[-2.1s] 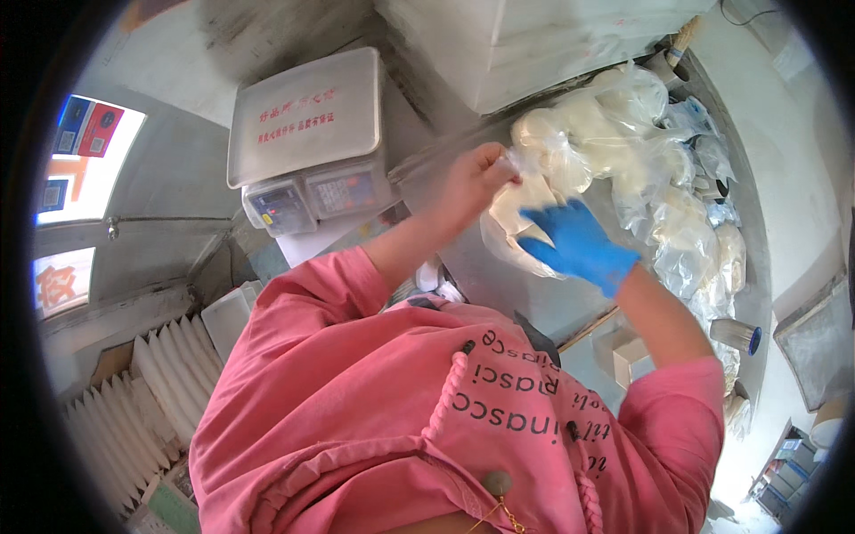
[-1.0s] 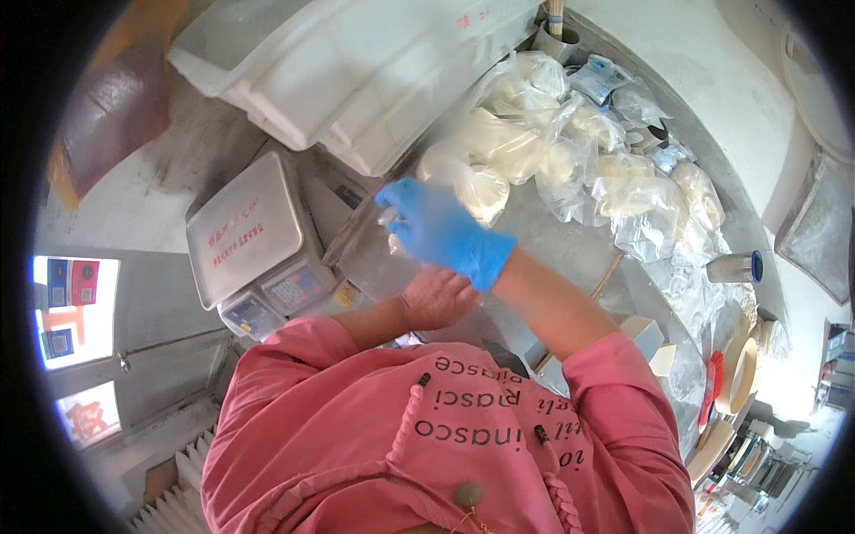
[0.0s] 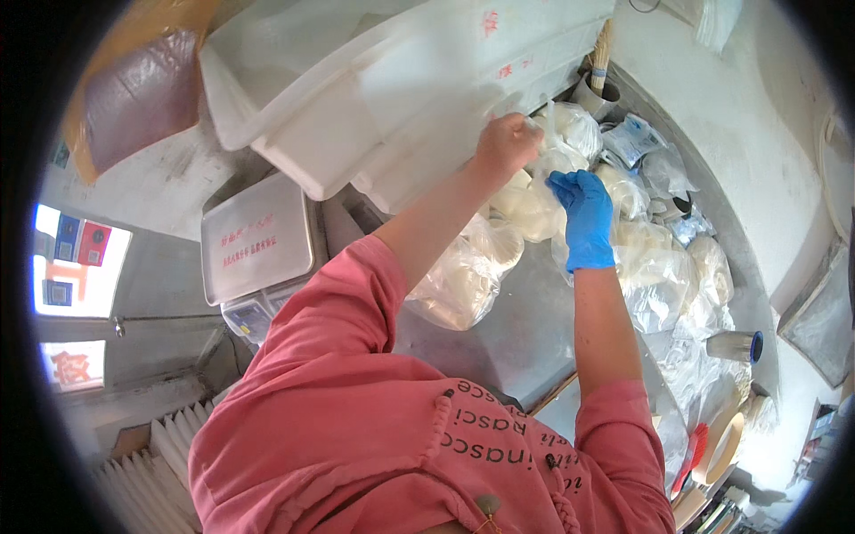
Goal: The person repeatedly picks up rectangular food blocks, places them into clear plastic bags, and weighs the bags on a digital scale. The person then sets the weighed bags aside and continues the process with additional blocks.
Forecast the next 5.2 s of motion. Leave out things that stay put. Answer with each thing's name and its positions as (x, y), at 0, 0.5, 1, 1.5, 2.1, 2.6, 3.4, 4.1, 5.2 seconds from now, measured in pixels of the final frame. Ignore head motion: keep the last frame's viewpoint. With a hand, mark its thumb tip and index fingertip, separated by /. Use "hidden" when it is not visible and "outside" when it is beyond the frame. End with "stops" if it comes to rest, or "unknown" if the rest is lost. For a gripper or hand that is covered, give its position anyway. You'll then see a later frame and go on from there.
clear bag of square dough wrappers: (453, 286) (453, 286) (453, 286) (453, 286) (454, 273) (498, 212) (483, 214) (480, 223) (446, 225)
clear bag of square dough wrappers: (530, 203) (567, 199) (347, 341) (238, 257) (243, 249) stops
clear bag of round dough wrappers: (494, 243) (494, 243) (494, 243) (494, 243) (459, 210) (516, 165) stops
left hand: (543, 136)/(529, 146) (573, 134)/(568, 155) (153, 241)/(171, 222) (171, 265)/(169, 255) (407, 257)/(435, 262) (464, 248)/(459, 241) (464, 161)/(462, 167) (451, 257)/(453, 246) (294, 288)/(303, 280)
right hand: (582, 173)/(572, 169) (670, 158)/(653, 135) (459, 132)/(365, 123) (253, 237)/(250, 234) (479, 242)/(452, 221) (563, 170)/(564, 150) (466, 205)/(482, 194) (484, 213)/(488, 220) (308, 274)/(303, 269)

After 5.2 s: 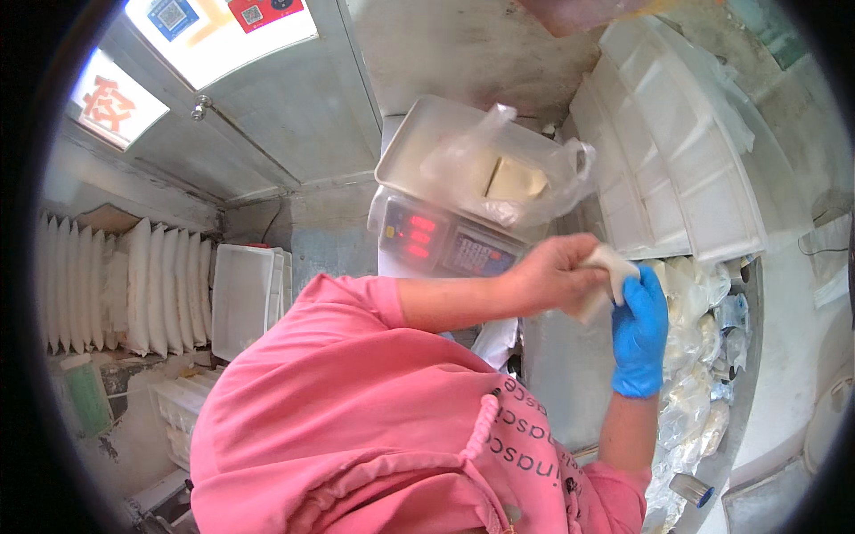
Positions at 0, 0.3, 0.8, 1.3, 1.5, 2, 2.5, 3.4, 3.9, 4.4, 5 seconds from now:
clear bag of square dough wrappers: (651, 278) (651, 278) (651, 278) (651, 278) (651, 278) (651, 278) (651, 278) (651, 278) (651, 278) (658, 315) (612, 319)
clear bag of square dough wrappers: (504, 176) (508, 173) (500, 168) (508, 187) (483, 179) (476, 176) (489, 183) (455, 174) (474, 179) stops
thin bunch of dough wrappers: (608, 274) (553, 125) (515, 148) hidden hidden hidden hidden hidden hidden hidden hidden
left hand: (605, 279)/(607, 275) (495, 137)/(479, 126) (457, 97)/(471, 88) (471, 119)/(484, 105) (491, 115)/(501, 102) (554, 152)/(552, 146) (556, 167)/(551, 158) (484, 120)/(497, 135) (527, 189)/(529, 177) (690, 293)/(682, 297) (638, 276)/(627, 260)
right hand: (631, 281)/(628, 273) (583, 135)/(582, 130) (537, 140)/(530, 140) (523, 208)/(518, 198) (526, 199)/(527, 186) (567, 151)/(559, 138) (515, 177)/(516, 171) (485, 159)/(479, 133) (660, 326)/(682, 339) (689, 337)/(682, 331) (688, 319)/(676, 329)

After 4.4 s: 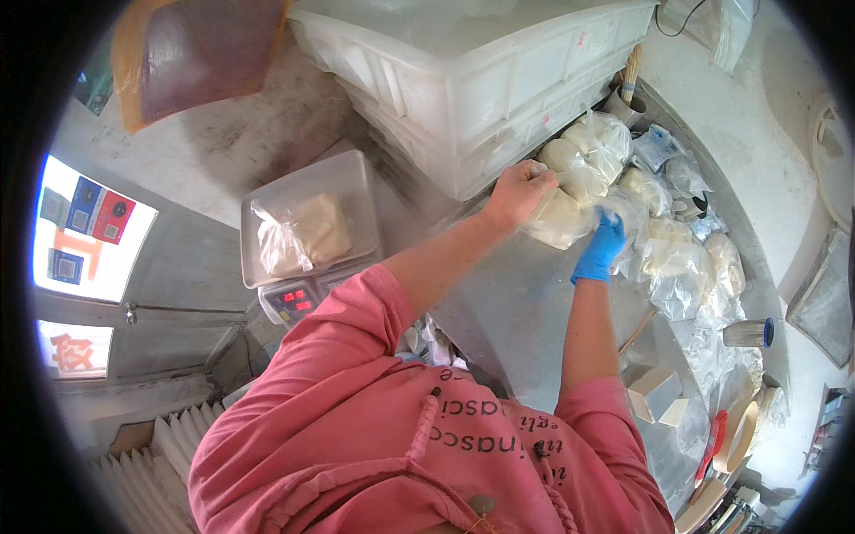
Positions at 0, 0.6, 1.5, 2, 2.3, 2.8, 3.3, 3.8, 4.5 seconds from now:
clear bag of square dough wrappers: (558, 215) (487, 261) (287, 199) (302, 206) stops
clear bag of square dough wrappers: (305, 234) (305, 234) (245, 268) (323, 330) (455, 324) (499, 309) (489, 301) (501, 308) (513, 317)
left hand: (553, 175)/(552, 185) (447, 215)/(440, 206) (244, 254)/(244, 255) (325, 319)/(325, 312) (478, 310)/(481, 299) (489, 273)/(487, 261) (448, 251)/(453, 235) (476, 310)/(489, 299) (503, 302)/(518, 293)
right hand: (609, 210)/(599, 209) (547, 207)/(541, 228) (232, 101)/(233, 119) (335, 196)/(334, 192) (489, 315)/(486, 292) (531, 287)/(531, 281) (622, 288)/(614, 287) (532, 328)/(540, 321) (591, 368)/(589, 366)

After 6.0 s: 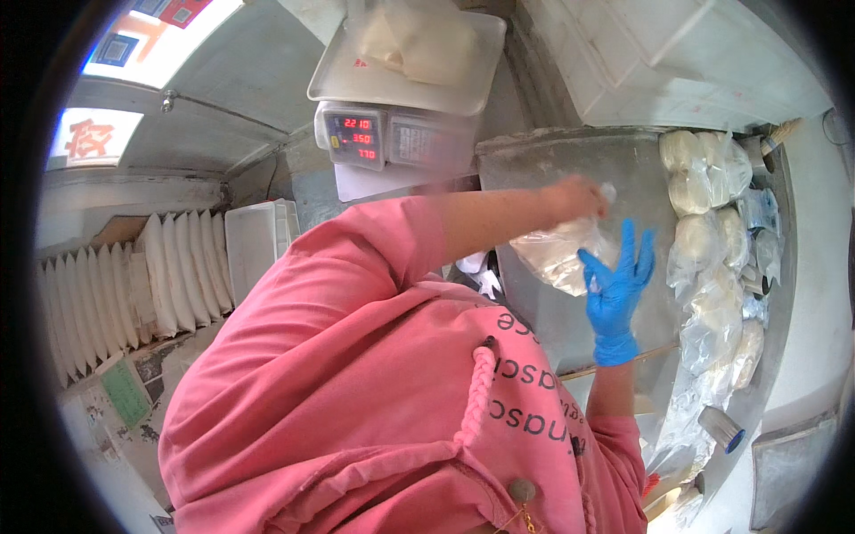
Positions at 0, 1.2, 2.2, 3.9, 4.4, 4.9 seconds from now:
clear bag of square dough wrappers: (561, 254) (262, 265) (260, 288) hidden hidden hidden
empty clear plastic bag: hidden hidden hidden (498, 357) (511, 412) (560, 412)
left hand: (602, 215)/(599, 218) (274, 267)/(278, 267) (316, 321)/(318, 321) (486, 367)/(482, 364) (494, 435)/(490, 433) (571, 399)/(557, 387)
right hand: (588, 271)/(583, 250) (313, 313)/(321, 304) (340, 353)/(349, 350) (491, 428)/(498, 417) (495, 443)/(503, 425) (612, 418)/(613, 397)

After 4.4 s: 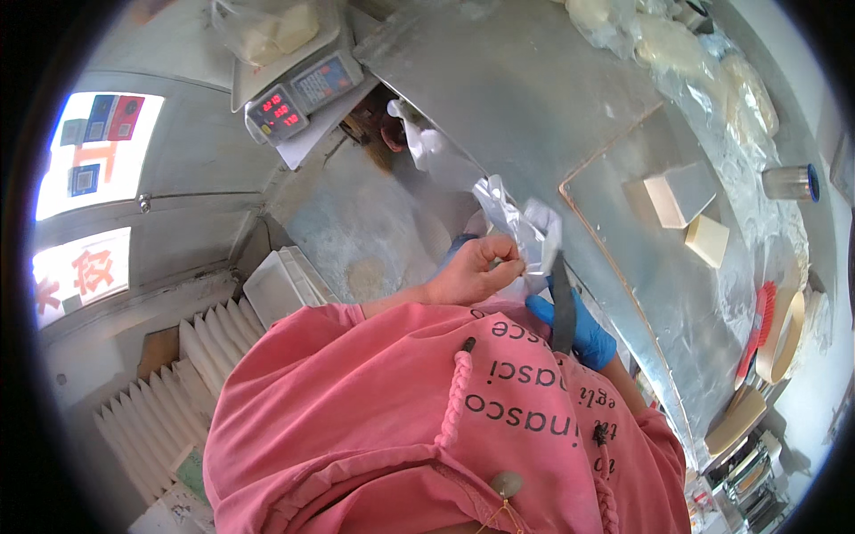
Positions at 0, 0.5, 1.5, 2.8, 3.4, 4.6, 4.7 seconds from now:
empty clear plastic bag: (518, 230) (527, 144) (524, 75) (538, 38) (521, 69) (512, 53) (495, 65)
left hand: (519, 271)/(514, 274) (510, 105)/(496, 116) (522, 42)/(528, 61) (498, 22)/(504, 2) (486, 24)/(487, 26) (534, 39)/(526, 55) (600, 36)/(607, 59)
right hand: (531, 287)/(533, 266) (597, 115)/(584, 105) (548, 74)/(549, 80) (577, 53)/(578, 54) (536, 126)/(535, 126) (703, 150)/(707, 139) (708, 170)/(716, 163)

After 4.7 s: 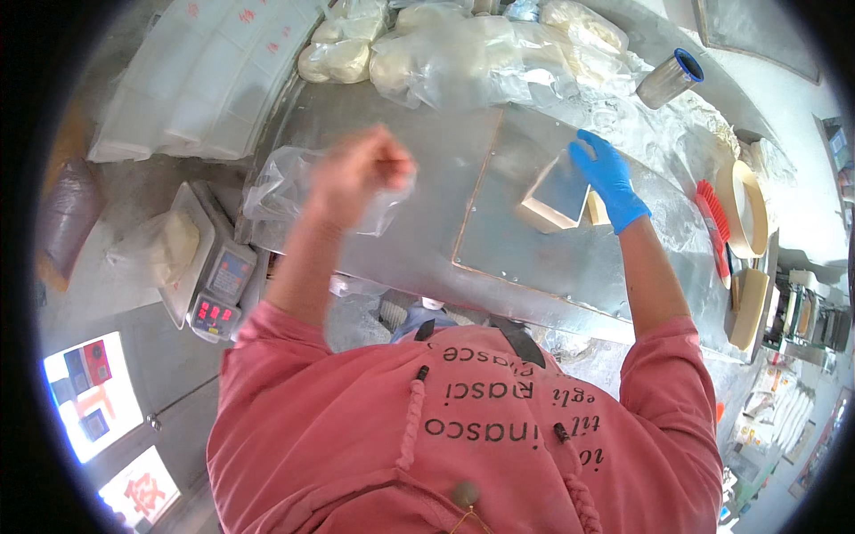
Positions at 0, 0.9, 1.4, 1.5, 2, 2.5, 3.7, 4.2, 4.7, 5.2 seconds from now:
flat metal dough scraper: (564, 187) (629, 236) (658, 262) stops
large stack of rectangular dough wrappers: (549, 203) (557, 167) (539, 202) (540, 200) (542, 197) (619, 206) (628, 151) (624, 143) (656, 146) (660, 171)
left hand: (382, 142)/(403, 153) (546, 158)/(542, 172) (536, 210)/(504, 206) (539, 212)/(509, 207) (537, 200)/(515, 201) (629, 213)/(602, 184) (593, 106)/(622, 125) (592, 107)/(616, 116) (650, 132)/(635, 123) (617, 99)/(651, 142)
right hand: (570, 149)/(577, 133) (577, 147)/(577, 144) (556, 196)/(545, 201) (558, 195)/(547, 198) (557, 194)/(543, 195) (640, 217)/(612, 193) (614, 134)/(610, 131) (625, 123)/(616, 115) (626, 141)/(618, 125) (640, 126)/(631, 110)

